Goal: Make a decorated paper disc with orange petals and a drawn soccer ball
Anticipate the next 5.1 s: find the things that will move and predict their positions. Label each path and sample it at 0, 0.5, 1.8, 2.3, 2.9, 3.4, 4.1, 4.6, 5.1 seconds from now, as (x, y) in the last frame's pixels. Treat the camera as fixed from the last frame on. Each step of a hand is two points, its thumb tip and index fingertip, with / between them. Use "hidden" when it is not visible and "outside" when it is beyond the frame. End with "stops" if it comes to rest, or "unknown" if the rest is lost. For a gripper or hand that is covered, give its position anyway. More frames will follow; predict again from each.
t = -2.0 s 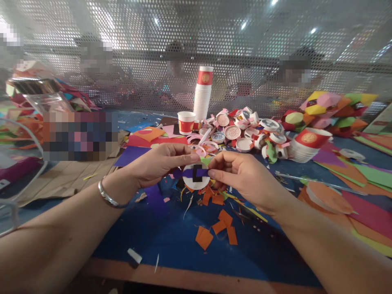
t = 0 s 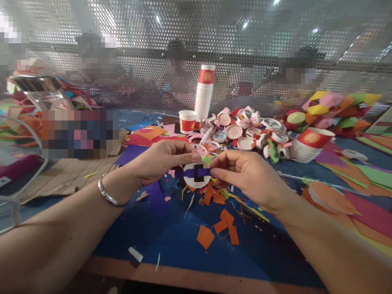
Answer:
white paper disc with purple and black strips: (197, 175) (195, 173) (197, 173) (198, 177) (200, 178) (197, 184) (194, 185) (193, 186) (194, 183)
left hand: (205, 157)/(199, 162) (204, 154)/(194, 161) (204, 155)/(199, 160) (204, 159)/(199, 165) (205, 160)/(201, 168) (162, 128)/(164, 128) (166, 148)/(171, 146) unknown
right hand: (205, 173)/(211, 171) (207, 172)/(211, 170) (210, 167)/(210, 168) (208, 171)/(209, 171) (207, 176)/(209, 170) (205, 181)/(207, 176) stops

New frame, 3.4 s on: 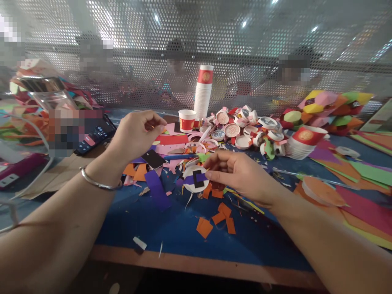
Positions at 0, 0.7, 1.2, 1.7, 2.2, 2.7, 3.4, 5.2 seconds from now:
pink paper sheet: (170, 128) (170, 128) (170, 128) (166, 124) (162, 118) (192, 164) (194, 158) (205, 146)
left hand: (162, 127)/(165, 127) (166, 146)/(171, 145) unknown
right hand: (204, 176)/(205, 172) (201, 176)/(202, 172) (201, 176)/(201, 172) (203, 174)/(203, 170) (204, 171)/(205, 168) (206, 167)/(209, 163) (205, 164)/(212, 160) (214, 154)/(215, 151)

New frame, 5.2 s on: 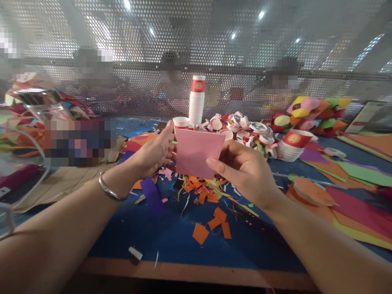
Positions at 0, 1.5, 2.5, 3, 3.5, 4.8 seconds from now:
white paper disc with purple and black strips: hidden (180, 176) (188, 207) (182, 193) hidden (170, 189)
pink paper sheet: (198, 153) (172, 193) (177, 223) (170, 210) hidden (160, 205)
right hand: (206, 160)/(208, 157) (209, 171)/(197, 161) (236, 204)/(231, 199) (212, 259)/(200, 232) (222, 253)/(213, 229) (209, 234)/(199, 229)

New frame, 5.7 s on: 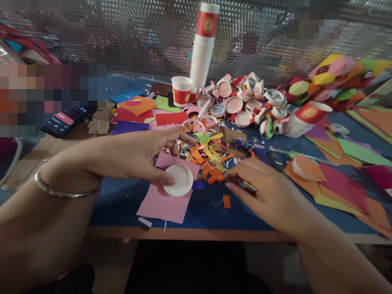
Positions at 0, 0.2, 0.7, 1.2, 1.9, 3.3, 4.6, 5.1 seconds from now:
white paper disc with purple and black strips: (178, 179) (179, 181) (182, 187) (190, 195) (189, 194) (193, 189) hidden (196, 188)
pink paper sheet: (167, 194) (168, 196) (170, 201) (180, 210) (180, 214) (181, 213) hidden (189, 211)
right hand: (228, 181)/(226, 182) (228, 197)/(225, 195) (225, 189)/(226, 196) (230, 169)/(225, 170) (222, 201)/(217, 204) (221, 201)/(216, 201) (289, 176)/(288, 174) (284, 174)/(285, 172)

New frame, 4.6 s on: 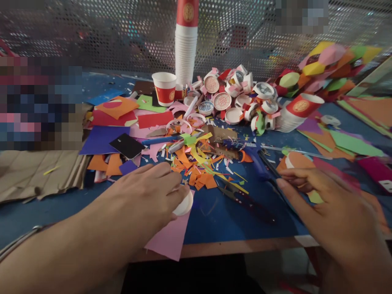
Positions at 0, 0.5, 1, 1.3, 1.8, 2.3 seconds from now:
right hand: (282, 179)/(282, 176) (277, 177)/(278, 174) (277, 176)/(278, 177) stops

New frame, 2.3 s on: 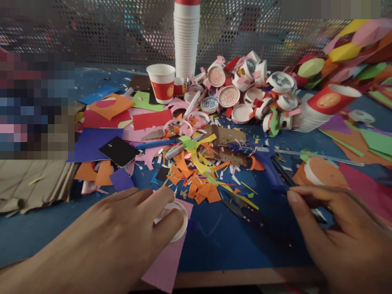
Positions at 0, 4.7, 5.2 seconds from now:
blue hot glue gun: (269, 171) (256, 217) (250, 214)
right hand: (292, 193)/(294, 191) (243, 228)/(232, 218) (238, 228)/(226, 218)

